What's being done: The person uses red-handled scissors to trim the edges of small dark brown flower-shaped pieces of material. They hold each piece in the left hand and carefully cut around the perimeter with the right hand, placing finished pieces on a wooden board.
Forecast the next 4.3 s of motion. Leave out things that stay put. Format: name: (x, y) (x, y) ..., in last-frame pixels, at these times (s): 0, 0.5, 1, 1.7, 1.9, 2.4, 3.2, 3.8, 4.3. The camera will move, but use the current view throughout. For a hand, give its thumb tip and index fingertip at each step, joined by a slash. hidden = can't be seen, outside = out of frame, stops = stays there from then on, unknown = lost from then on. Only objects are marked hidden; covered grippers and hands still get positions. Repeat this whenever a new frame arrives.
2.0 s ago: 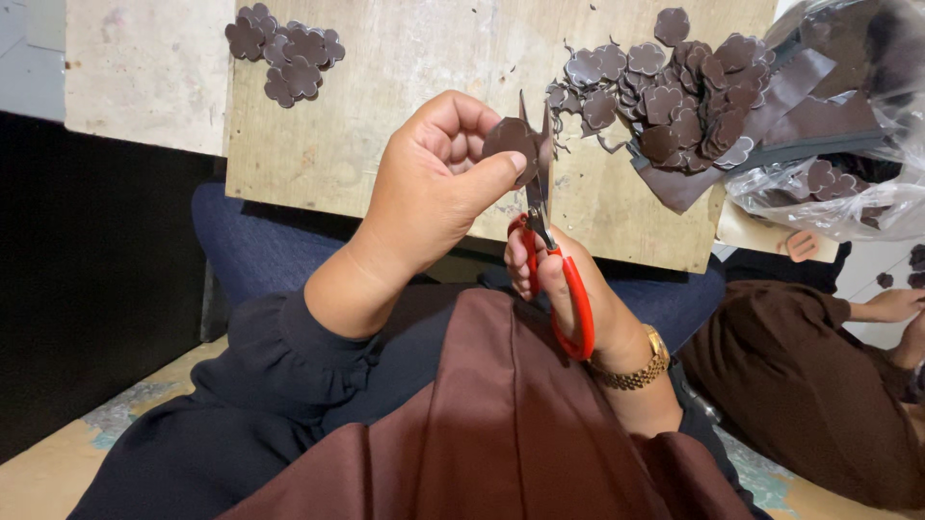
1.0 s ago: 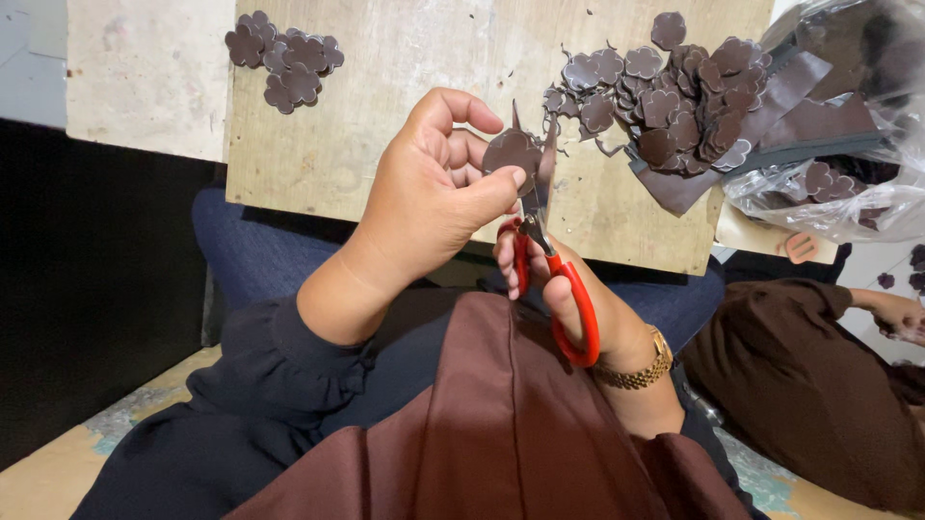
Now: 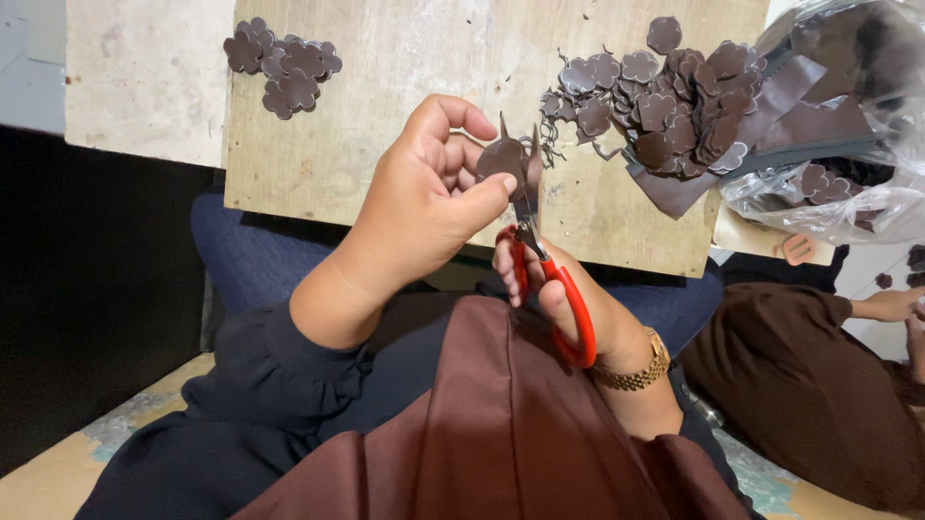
left hand: (509, 181)/(489, 134) (509, 185)/(484, 140) (504, 181)/(478, 141) (500, 184)/(473, 147) (503, 185)/(477, 147) (501, 181)/(470, 149) (502, 180)/(493, 162) (507, 178)/(501, 168) (510, 181)/(505, 173)
right hand: (558, 294)/(494, 255) (561, 292)/(498, 257) (559, 297)/(492, 258) (553, 294)/(511, 278) (551, 298)/(497, 268) (555, 290)/(501, 268) (555, 289)/(493, 243) (549, 286)/(491, 248) (549, 290)/(495, 223)

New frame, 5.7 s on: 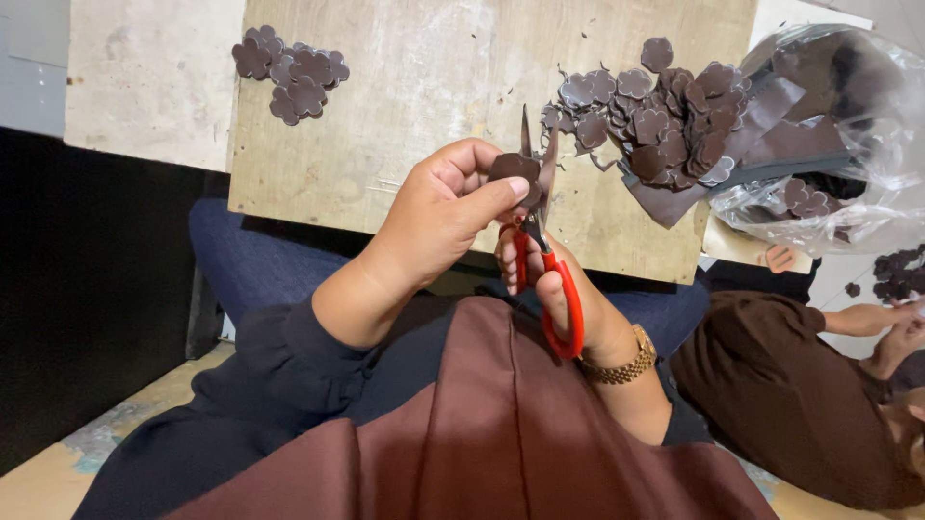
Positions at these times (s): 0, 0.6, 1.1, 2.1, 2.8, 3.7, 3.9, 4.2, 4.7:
dark brown flower-shaped piece: (516, 179) (520, 188) (524, 190) (519, 188) (513, 183) (487, 187) (485, 187) (491, 179) (486, 188)
left hand: (518, 182)/(520, 178) (518, 192)/(519, 189) (524, 192)/(515, 193) (518, 191)/(523, 185) (512, 179)/(518, 178) (498, 183)/(494, 194) (495, 187)/(490, 199) (497, 179)/(497, 186) (496, 184)/(493, 194)
right hand: (553, 281)/(497, 249) (560, 284)/(501, 239) (553, 267)/(504, 233) (550, 264)/(507, 252) (545, 257)/(516, 269) (538, 275)/(498, 267) (536, 269)/(503, 275) (537, 262)/(509, 276) (541, 279)/(499, 275)

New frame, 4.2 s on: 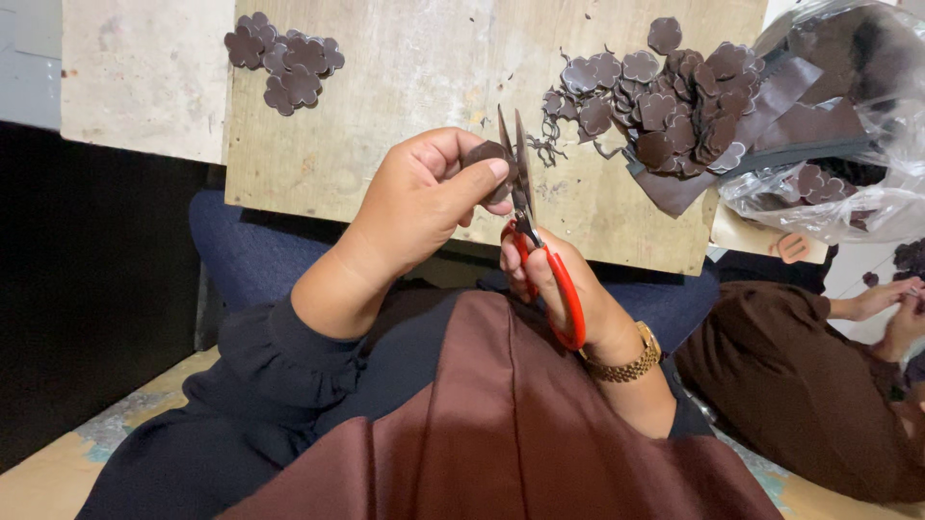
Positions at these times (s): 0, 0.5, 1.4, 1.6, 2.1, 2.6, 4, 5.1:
right hand: (538, 254)/(510, 268) (541, 272)/(500, 267) (537, 260)/(496, 253) (534, 267)/(494, 261) (534, 269)/(494, 260) (528, 283)/(498, 262) (540, 265)/(502, 258) (544, 272)/(500, 263)

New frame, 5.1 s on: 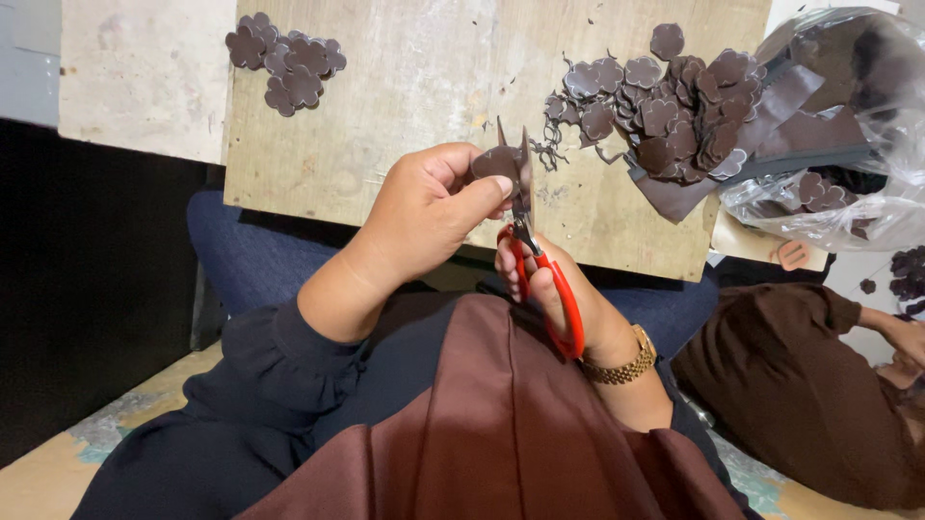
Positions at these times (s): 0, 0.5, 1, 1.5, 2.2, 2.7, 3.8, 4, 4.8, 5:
dark brown flower-shaped piece: (497, 170) (498, 173) (493, 178) (497, 171) (497, 169) (493, 173) (508, 186) (504, 184) (510, 198) (510, 197)
left hand: (503, 182)/(508, 194) (502, 183)/(511, 194) (497, 192)/(497, 205) (499, 183)/(499, 198) (500, 180)/(507, 193) (495, 183)/(485, 201) (506, 198)/(502, 204) (505, 183)/(504, 179) (507, 193)/(511, 194) (508, 191)/(510, 190)
right hand: (545, 277)/(500, 267) (549, 281)/(500, 265) (541, 290)/(492, 255) (548, 275)/(505, 273) (550, 284)/(502, 271) (542, 287)/(503, 276) (551, 287)/(493, 259) (554, 285)/(494, 265) (553, 289)/(493, 234) (550, 279)/(500, 268)

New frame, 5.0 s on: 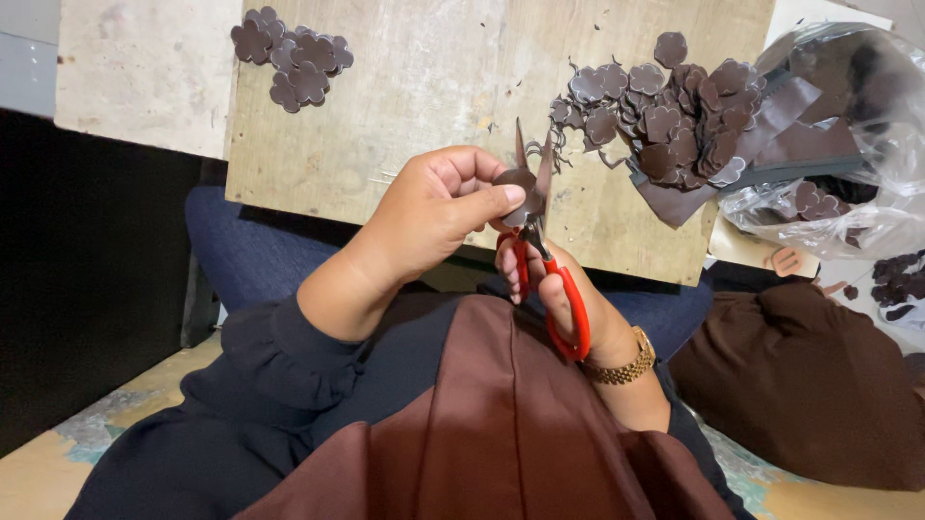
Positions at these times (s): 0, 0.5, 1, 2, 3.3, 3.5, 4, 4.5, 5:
dark brown flower-shaped piece: (515, 199) (524, 188) (517, 187) (499, 182) (495, 177) stops
left hand: (513, 193)/(515, 192) (520, 186)/(516, 185) (508, 179)/(512, 181) (498, 172)/(496, 177) (495, 167)/(495, 173) (494, 164)/(494, 171) (506, 179)/(511, 179) (499, 180)/(504, 182) (502, 173)/(512, 177)
right hand: (554, 282)/(501, 269) (543, 257)/(507, 251) (541, 258)/(512, 267) (530, 262)/(505, 272) (528, 257)/(508, 274) (526, 257)/(506, 275) (533, 256)/(505, 265) (531, 252)/(508, 270) (532, 261)/(499, 264)

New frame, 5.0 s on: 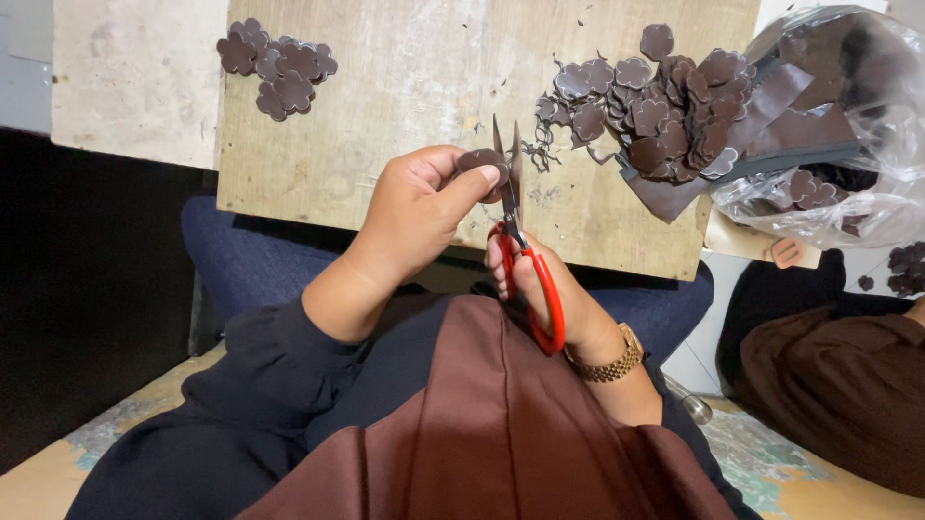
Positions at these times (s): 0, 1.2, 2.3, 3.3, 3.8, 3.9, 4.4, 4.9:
left hand: (490, 173)/(501, 177) (490, 172)/(499, 179) (495, 183)/(505, 187) (488, 180)/(499, 184) (488, 175)/(489, 196) stops
right hand: (522, 260)/(492, 265) (519, 257)/(495, 263) (526, 261)/(497, 262) (528, 262)/(506, 277) (523, 258)/(501, 272) (521, 264)/(492, 266) (530, 264)/(491, 256) (532, 273)/(489, 268)

